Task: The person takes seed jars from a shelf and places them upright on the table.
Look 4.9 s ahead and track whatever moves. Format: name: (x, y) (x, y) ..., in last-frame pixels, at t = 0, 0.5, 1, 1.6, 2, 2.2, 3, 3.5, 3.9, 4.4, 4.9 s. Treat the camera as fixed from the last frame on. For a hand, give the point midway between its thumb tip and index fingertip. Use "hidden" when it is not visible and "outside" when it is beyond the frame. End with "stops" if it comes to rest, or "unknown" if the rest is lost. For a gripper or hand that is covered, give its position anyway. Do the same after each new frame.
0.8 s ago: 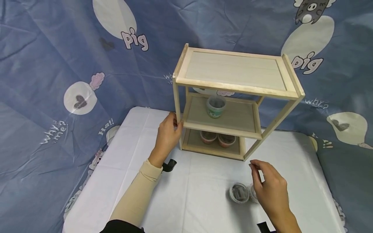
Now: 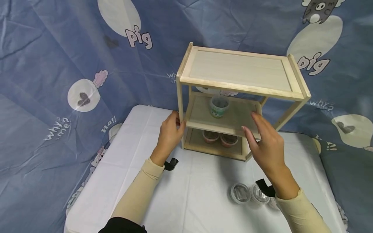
green seed jar with clear lid: (219, 106) (219, 106) (219, 103) (219, 103) (224, 102) (225, 103) (229, 145) (226, 176) (221, 187) (219, 190) (219, 190)
right hand: (243, 121) (230, 106) (215, 97) (214, 101) (216, 101) (218, 102) (221, 142) (218, 174) (216, 184) (215, 187) (215, 188)

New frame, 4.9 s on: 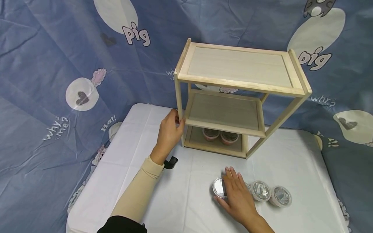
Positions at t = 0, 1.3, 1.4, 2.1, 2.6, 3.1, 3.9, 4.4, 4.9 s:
right hand: (216, 186) (213, 184) (213, 183) (217, 161) (220, 141) (219, 134) stops

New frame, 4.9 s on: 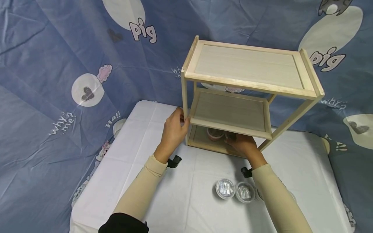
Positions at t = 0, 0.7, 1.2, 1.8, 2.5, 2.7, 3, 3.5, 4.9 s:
pink seed jar with clear lid: (231, 137) (233, 140) (233, 144) (221, 157) (207, 174) (204, 178) (202, 183) stops
right hand: (226, 133) (229, 135) (227, 141) (217, 156) (202, 173) (198, 177) (195, 182) stops

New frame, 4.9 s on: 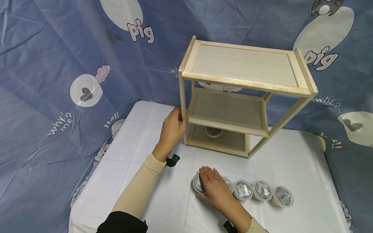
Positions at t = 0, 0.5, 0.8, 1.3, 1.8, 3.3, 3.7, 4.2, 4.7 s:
right hand: (195, 182) (195, 182) (199, 180) (202, 177) (205, 164) (204, 129) stops

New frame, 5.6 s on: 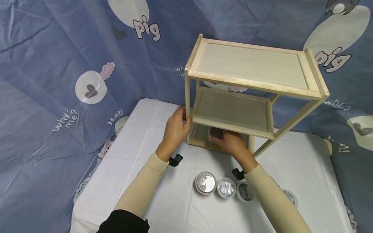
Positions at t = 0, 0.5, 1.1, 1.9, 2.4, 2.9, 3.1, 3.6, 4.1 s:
pink seed jar with clear lid: (215, 134) (211, 139) (198, 151) (181, 171) (179, 176) (180, 177) (180, 177) (181, 178) (182, 179)
right hand: (210, 129) (206, 138) (193, 150) (175, 170) (174, 176) (175, 177) stops

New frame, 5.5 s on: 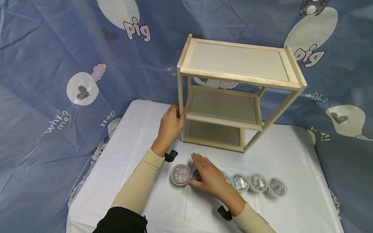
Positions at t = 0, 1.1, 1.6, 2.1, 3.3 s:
left hand: (179, 113) (197, 178) (199, 211) (194, 213) unknown
right hand: (185, 169) (220, 187) (231, 207) (234, 211) (237, 210)

